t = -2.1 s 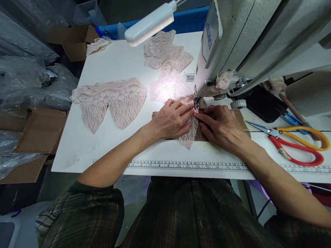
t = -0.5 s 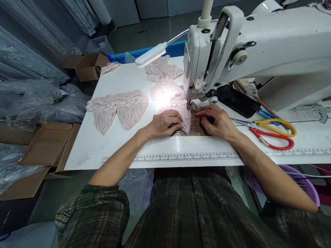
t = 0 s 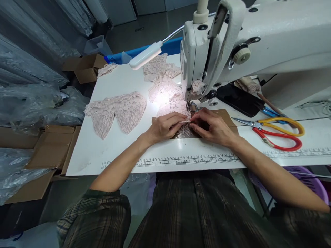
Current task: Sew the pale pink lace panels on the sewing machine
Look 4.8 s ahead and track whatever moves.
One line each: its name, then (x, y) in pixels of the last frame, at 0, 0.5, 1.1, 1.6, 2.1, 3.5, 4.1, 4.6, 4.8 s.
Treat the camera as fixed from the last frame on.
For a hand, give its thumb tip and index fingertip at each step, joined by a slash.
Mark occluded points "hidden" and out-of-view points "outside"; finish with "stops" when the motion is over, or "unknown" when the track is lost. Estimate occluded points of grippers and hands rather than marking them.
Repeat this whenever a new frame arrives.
pale pink lace panel: (177, 114) (179, 114) (179, 114) (179, 113) (176, 112) (176, 109) (175, 106) (172, 102) (172, 101)
left hand: (184, 126)/(187, 123) (185, 128)/(186, 128) (183, 131)/(184, 132) (185, 131)/(185, 133) (184, 127)/(186, 127) (185, 123)/(186, 125) (186, 127)/(186, 126) (185, 126)/(187, 121) (185, 126)/(187, 119)
right hand: (192, 127)/(189, 125) (194, 134)/(184, 134) (199, 120)/(189, 116) (198, 124)/(189, 123) (196, 122)/(189, 118) (199, 122)/(187, 118) (198, 123)/(188, 118) stops

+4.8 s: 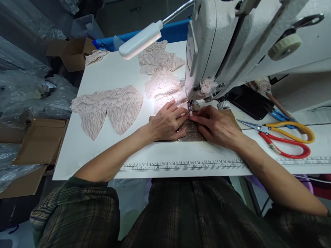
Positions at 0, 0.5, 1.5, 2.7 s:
pale pink lace panel: (172, 99) (171, 97) (172, 93) (165, 86)
left hand: (186, 128)/(189, 120) (186, 127)/(189, 117) (187, 126)/(189, 112) (181, 111)/(183, 102)
right hand: (198, 126)/(189, 119) (197, 124)/(189, 116) (205, 105)/(200, 116) (206, 116)/(207, 118)

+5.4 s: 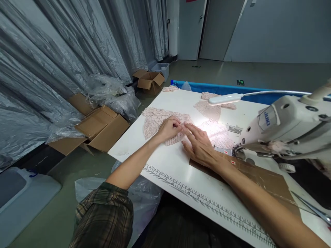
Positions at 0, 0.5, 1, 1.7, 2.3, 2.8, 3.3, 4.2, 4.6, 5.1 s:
pale pink lace panel: (165, 124) (147, 127) (126, 130) (253, 228) (234, 174) (239, 174) (221, 172) stops
right hand: (183, 142)/(180, 128) (183, 143)/(181, 136) (184, 151)/(183, 132) outside (255, 169)/(251, 168) (245, 171)/(239, 166) (245, 166)/(236, 160) (242, 178)/(230, 162) (242, 183)/(229, 173) (241, 183)/(228, 173)

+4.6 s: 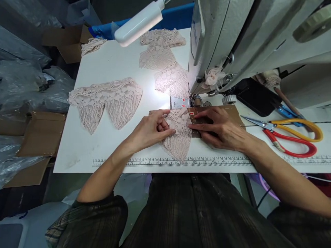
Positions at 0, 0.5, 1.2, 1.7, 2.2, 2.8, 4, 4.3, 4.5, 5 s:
pale pink lace panel: (178, 132) (177, 133) (176, 133) (178, 135) (180, 129) (181, 125) (183, 124) (183, 121) (183, 118) (179, 114)
left hand: (176, 133)/(173, 113) (176, 132)/(171, 111) (174, 122)/(171, 112) (184, 126)/(187, 117) (186, 123)/(189, 113) (186, 119)/(191, 110) (187, 122)/(191, 113) (187, 119)/(192, 109) (187, 116)/(191, 106) (184, 100)/(183, 92)
right hand: (200, 133)/(188, 129) (200, 133)/(188, 128) (200, 133)/(188, 128) (199, 132)/(188, 128) (200, 127)/(190, 122) (200, 125)/(189, 119) (198, 122)/(191, 115) (198, 120)/(192, 115) (198, 119)/(191, 115) (198, 120)/(190, 111)

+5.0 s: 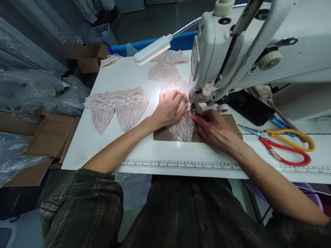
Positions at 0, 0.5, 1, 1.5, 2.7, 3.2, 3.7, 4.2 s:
pale pink lace panel: (181, 121) (182, 119) (181, 119) (181, 117) (181, 117) (182, 116) (180, 115) (179, 111)
left hand: (186, 108)/(185, 101) (181, 123)/(182, 119) (185, 133)/(183, 136) (184, 130)/(186, 130) (187, 135)/(188, 135) (187, 136)/(187, 137) (187, 134)/(187, 136) (188, 129)/(189, 128)
right hand: (198, 127)/(191, 119) (219, 131)/(208, 122) (195, 145)/(191, 136) (196, 137)/(192, 132) (201, 129)/(191, 125) (201, 128)/(190, 125) (201, 128)/(191, 124) (204, 124)/(194, 115)

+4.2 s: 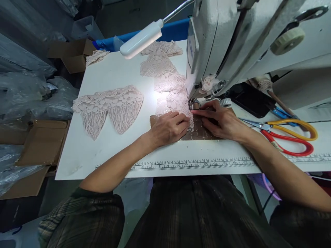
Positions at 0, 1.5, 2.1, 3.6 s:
pale pink lace panel: (177, 108) (176, 108) (173, 102) (171, 97)
left hand: (187, 126)/(188, 126) (187, 128)/(188, 129) (190, 132)/(188, 125) (188, 129)/(189, 111)
right hand: (203, 120)/(193, 112) (202, 124)/(190, 121) (200, 122)/(191, 115) (197, 121)/(190, 114)

